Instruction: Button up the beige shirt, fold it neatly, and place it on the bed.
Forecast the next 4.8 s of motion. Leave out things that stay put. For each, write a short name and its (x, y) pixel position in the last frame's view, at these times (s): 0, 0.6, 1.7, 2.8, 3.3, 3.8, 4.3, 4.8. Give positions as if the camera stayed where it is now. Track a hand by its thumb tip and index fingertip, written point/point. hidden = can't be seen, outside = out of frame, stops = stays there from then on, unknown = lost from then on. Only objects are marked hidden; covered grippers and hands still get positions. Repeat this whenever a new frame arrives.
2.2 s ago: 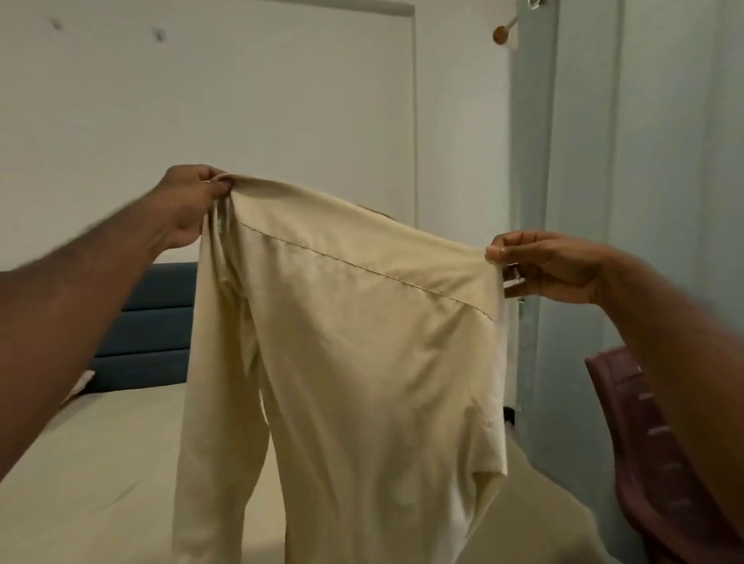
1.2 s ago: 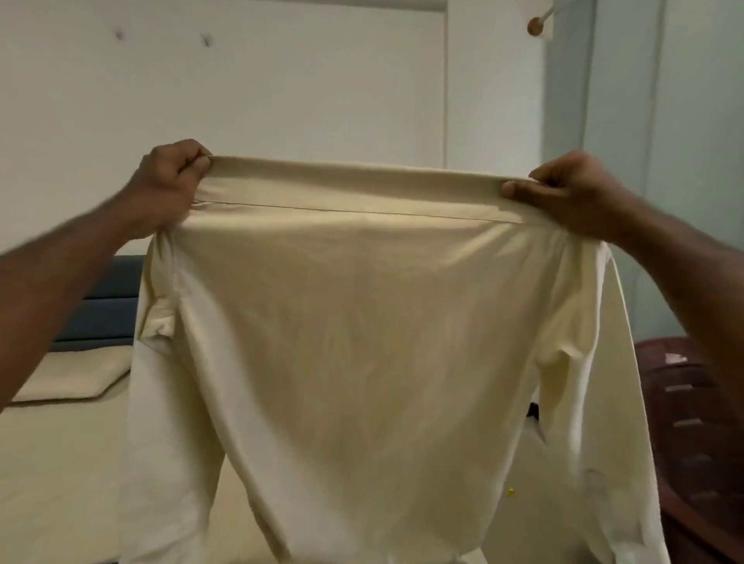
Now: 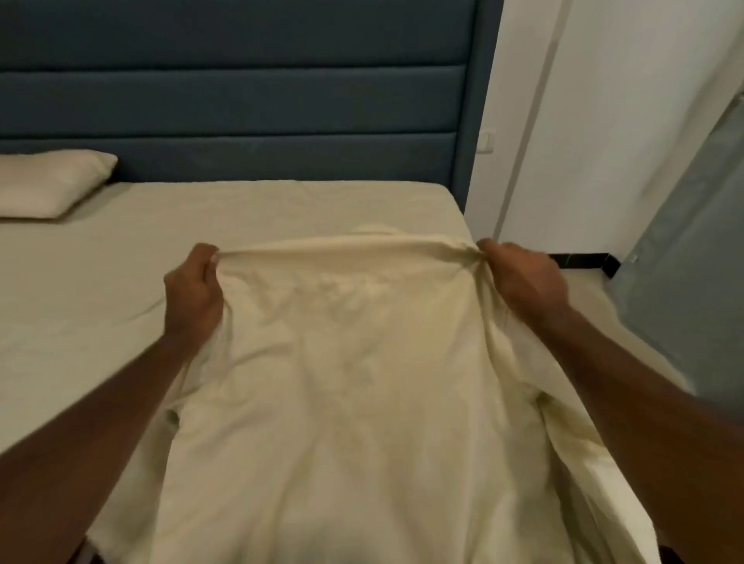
beige long-sleeved shirt: (360, 424) (396, 464) outside outside outside outside outside outside
left hand: (213, 258)/(225, 263) (362, 391)/(354, 363) outside outside outside outside outside outside
right hand: (483, 259)/(478, 251) (542, 407)/(565, 412) outside outside outside outside outside outside

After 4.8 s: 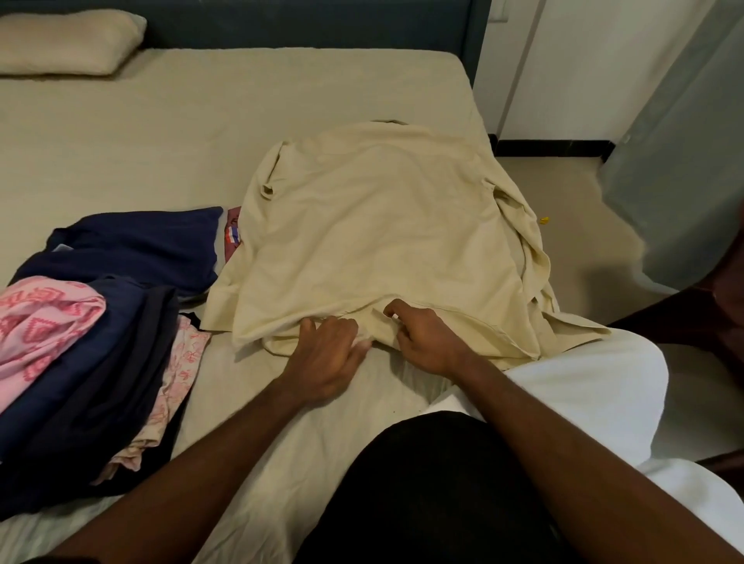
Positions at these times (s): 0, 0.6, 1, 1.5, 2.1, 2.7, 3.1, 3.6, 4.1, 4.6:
beige long-sleeved shirt: (387, 242) (389, 244) (386, 250) (379, 263) (374, 241) (370, 238) (412, 246) (402, 244) (403, 246) (415, 249)
left hand: (367, 340)/(352, 343) (362, 389)/(351, 387) (254, 352)/(255, 340) (233, 323)/(213, 320) (192, 200)/(184, 204) (299, 206)/(283, 232) (320, 238)/(316, 217) (283, 260)/(281, 250) (272, 305)/(263, 291) (323, 283)/(325, 277)
right hand: (404, 329)/(387, 316) (368, 373)/(375, 372) (465, 348)/(469, 312) (425, 350)/(455, 354) (193, 279)/(220, 200) (342, 60)/(341, 62) (565, 132)/(566, 130) (395, 205)/(401, 209) (263, 246)/(278, 267) (348, 251)/(360, 264)

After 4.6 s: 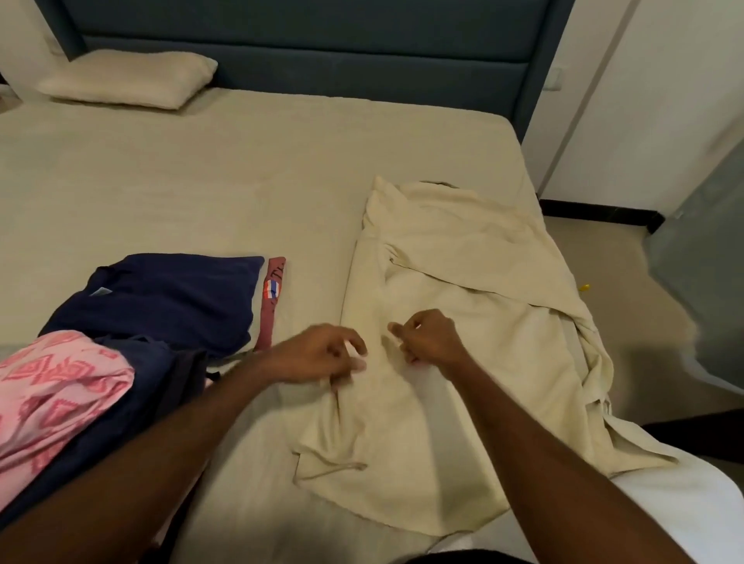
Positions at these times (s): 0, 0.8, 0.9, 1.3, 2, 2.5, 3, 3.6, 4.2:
beige long-sleeved shirt: (465, 337) (463, 317) (470, 310) (467, 327) (457, 331) (463, 312) (468, 313) (472, 314) (470, 355)
left hand: (362, 365)/(364, 356) (383, 294)/(391, 245) (392, 280)/(392, 241) (384, 273)/(398, 253) (419, 256)/(420, 237) (401, 265)/(424, 218) (404, 267)/(427, 215) (427, 267)/(413, 284) (367, 382)/(366, 393)
right hand: (389, 327)/(401, 342) (483, 284)/(489, 262) (432, 318)/(429, 304) (361, 337)/(376, 344) (504, 298)/(509, 309) (518, 261)/(530, 249) (608, 305)/(626, 309) (452, 347)/(456, 344) (410, 444)/(423, 376)

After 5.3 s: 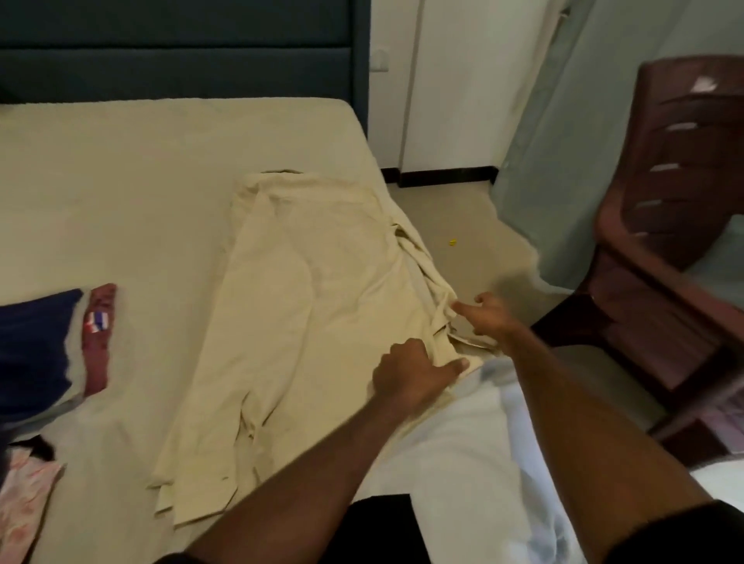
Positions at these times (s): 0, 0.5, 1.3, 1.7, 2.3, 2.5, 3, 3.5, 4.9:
beige long-sleeved shirt: (320, 320) (315, 320) (279, 318) (270, 322) (290, 318) (290, 306) (288, 304) (282, 298) (272, 325)
left hand: (467, 363)/(426, 363) (389, 356)/(387, 357) (259, 388)/(248, 395) (267, 424)/(259, 420) (222, 238)/(203, 239) (203, 214)/(183, 203) (136, 227)/(131, 235) (166, 259)/(150, 249) (305, 378)/(290, 376)
right hand: (447, 306)/(475, 303) (487, 282)/(478, 276) (214, 278)/(215, 269) (243, 329)/(274, 322) (301, 259)/(304, 258) (329, 199)/(329, 188) (289, 193)/(286, 167) (273, 226)/(270, 217) (288, 346)/(319, 351)

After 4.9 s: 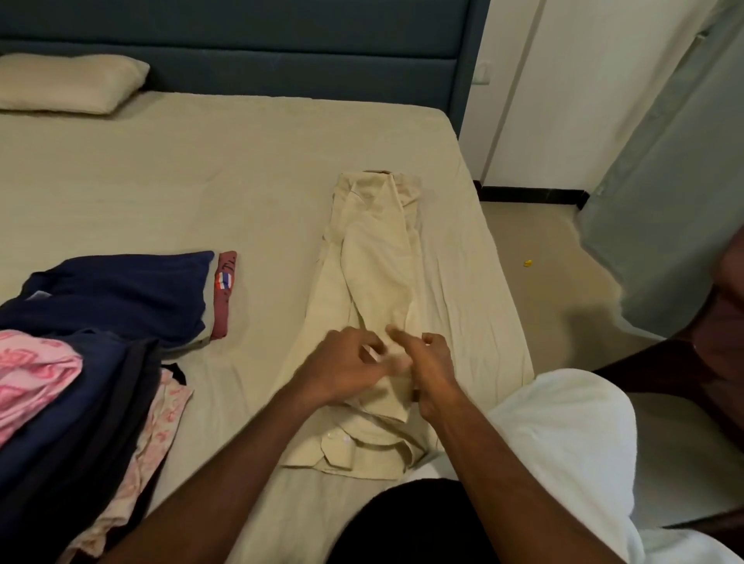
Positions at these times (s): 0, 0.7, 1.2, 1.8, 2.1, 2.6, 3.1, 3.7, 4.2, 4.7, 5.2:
beige long-sleeved shirt: (372, 308) (367, 310) (361, 317) (366, 300) (369, 271) (368, 273) (369, 280) (368, 275) (374, 282) (375, 310) (377, 285)
left hand: (411, 359)/(389, 356) (365, 380)/(371, 368) (248, 395)/(308, 360) (304, 370)/(340, 362) (315, 304)/(311, 322) (300, 311)/(303, 331) (300, 293)/(296, 318) (318, 371)/(326, 332) (319, 321)/(301, 339) (318, 248)/(326, 259) (328, 207)/(328, 213)
right hand: (388, 329)/(409, 341) (383, 392)/(404, 359) (432, 418)/(385, 375) (417, 378)/(378, 377) (401, 326)/(402, 329) (421, 313)/(420, 333) (422, 318)/(429, 333) (403, 368)/(393, 332) (427, 335)/(425, 348) (429, 259)/(430, 270) (431, 210)/(432, 215)

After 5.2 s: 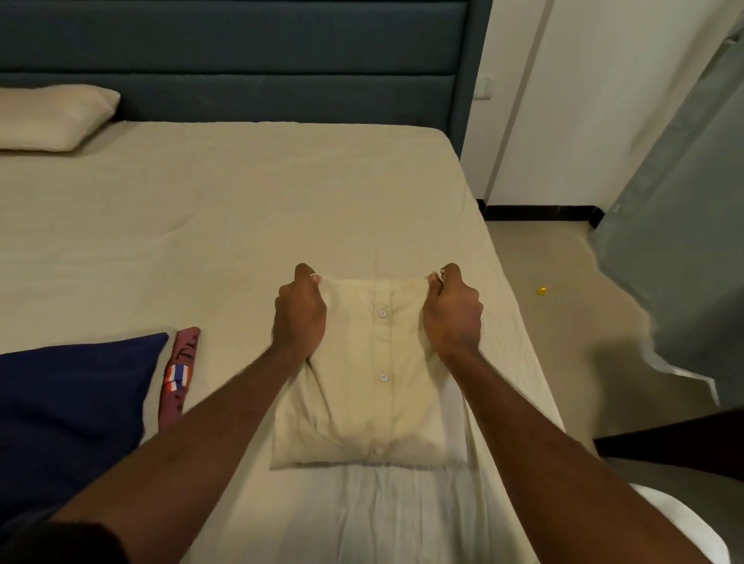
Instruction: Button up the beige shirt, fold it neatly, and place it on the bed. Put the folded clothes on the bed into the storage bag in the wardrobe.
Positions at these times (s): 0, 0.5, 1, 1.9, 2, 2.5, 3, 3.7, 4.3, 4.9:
beige long-sleeved shirt: (374, 372) (369, 386) (397, 311) (363, 437) (361, 433) (213, 354) (59, 417) (48, 423) (39, 428) (39, 428)
left hand: (309, 277)/(310, 282) (328, 300)/(314, 304) (332, 279)/(331, 253) (272, 435)/(267, 475) (295, 452)/(279, 468) (101, 331)/(77, 299) outside (577, 309)/(561, 315) (683, 170)/(688, 166) (640, 318)/(667, 319)
right hand: (440, 276)/(441, 280) (420, 299)/(435, 317) (439, 255)/(444, 238) (401, 358)/(424, 354) (390, 373)/(408, 372) (276, 345)/(281, 316) (79, 417)/(146, 396) (614, 303)/(612, 304) (732, 170)/(714, 163) (593, 232)/(574, 225)

